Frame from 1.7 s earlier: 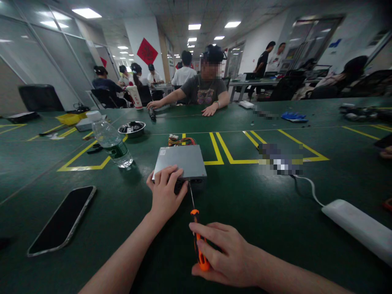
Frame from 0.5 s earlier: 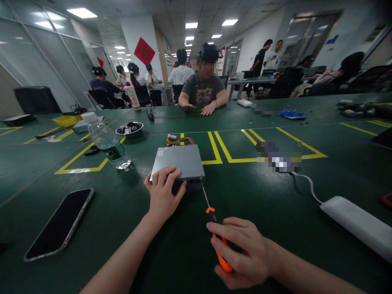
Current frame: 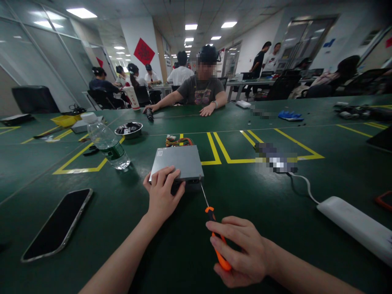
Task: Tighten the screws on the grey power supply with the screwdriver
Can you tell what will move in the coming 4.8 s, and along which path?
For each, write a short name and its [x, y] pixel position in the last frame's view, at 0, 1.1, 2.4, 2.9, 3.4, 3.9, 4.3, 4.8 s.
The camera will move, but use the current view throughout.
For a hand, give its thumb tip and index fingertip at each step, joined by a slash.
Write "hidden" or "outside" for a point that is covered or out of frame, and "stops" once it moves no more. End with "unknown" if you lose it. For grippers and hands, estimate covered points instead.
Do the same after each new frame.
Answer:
orange and black screwdriver: [213, 220] [209, 222] [204, 223] [207, 222] [206, 222] [207, 222] [207, 223] [213, 221]
right hand: [221, 268]/[213, 248] [213, 274]/[212, 252] [204, 274]/[206, 257] [206, 268]/[206, 251] [207, 270]/[208, 255] [207, 271]/[207, 252] [207, 269]/[208, 251] [220, 249]/[211, 231]

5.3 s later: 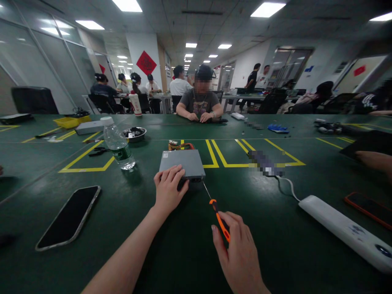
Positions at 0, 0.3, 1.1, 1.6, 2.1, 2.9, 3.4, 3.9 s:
orange and black screwdriver: [216, 211] [220, 204] [210, 212] [204, 208] [205, 208] [198, 214] [194, 214] [194, 214]
right hand: [217, 227]/[219, 214] [227, 218]/[223, 209] [215, 223]/[212, 218] [208, 217]/[203, 215] [210, 218]/[204, 215] [194, 257]/[193, 230] [195, 257]/[193, 231] [193, 259]/[192, 235]

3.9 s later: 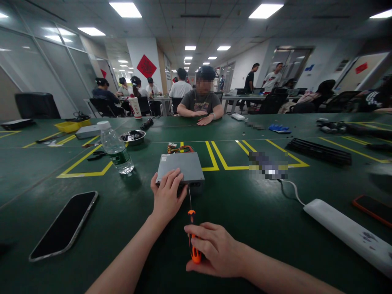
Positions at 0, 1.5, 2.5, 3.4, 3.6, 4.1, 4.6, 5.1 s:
right hand: [190, 272]/[190, 245] [188, 268]/[184, 245] [194, 249]/[187, 237] [179, 242]/[182, 239] [180, 265]/[179, 235] [179, 269]/[176, 243] [188, 252]/[183, 245] [189, 247]/[188, 246]

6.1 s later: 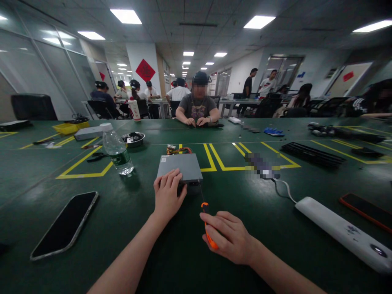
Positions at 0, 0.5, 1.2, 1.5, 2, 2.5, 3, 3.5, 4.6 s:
right hand: [207, 235]/[205, 232] [207, 236]/[206, 233] [209, 234]/[208, 231] [210, 233]/[207, 231] [206, 241]/[212, 243] [209, 247]/[213, 240] [210, 244]/[212, 239] [211, 241]/[210, 237] [207, 249]/[200, 232]

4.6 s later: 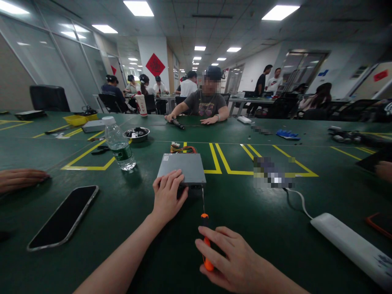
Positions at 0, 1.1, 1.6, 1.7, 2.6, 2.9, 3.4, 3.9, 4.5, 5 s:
orange and black screwdriver: [205, 225] [208, 226] [198, 227] [198, 225] [200, 222] [194, 223] [191, 225] [193, 220] [191, 226] [187, 225]
right hand: [205, 266]/[199, 245] [207, 256]/[207, 245] [201, 259]/[200, 250] [202, 256]/[199, 247] [202, 251]/[200, 243] [199, 265]/[189, 248] [196, 272]/[186, 251] [195, 263]/[190, 248] [188, 265]/[191, 255] [182, 270]/[185, 256]

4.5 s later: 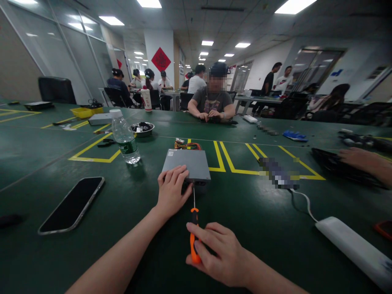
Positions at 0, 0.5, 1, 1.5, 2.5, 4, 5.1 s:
orange and black screwdriver: [195, 220] [192, 220] [193, 221] [192, 221] [191, 221] [195, 221] [215, 220]
right hand: [192, 258]/[195, 249] [186, 262]/[189, 249] [187, 265]/[188, 252] [190, 262]/[185, 245] [188, 264]/[181, 241] [187, 265]/[191, 239] [216, 253]/[215, 238]

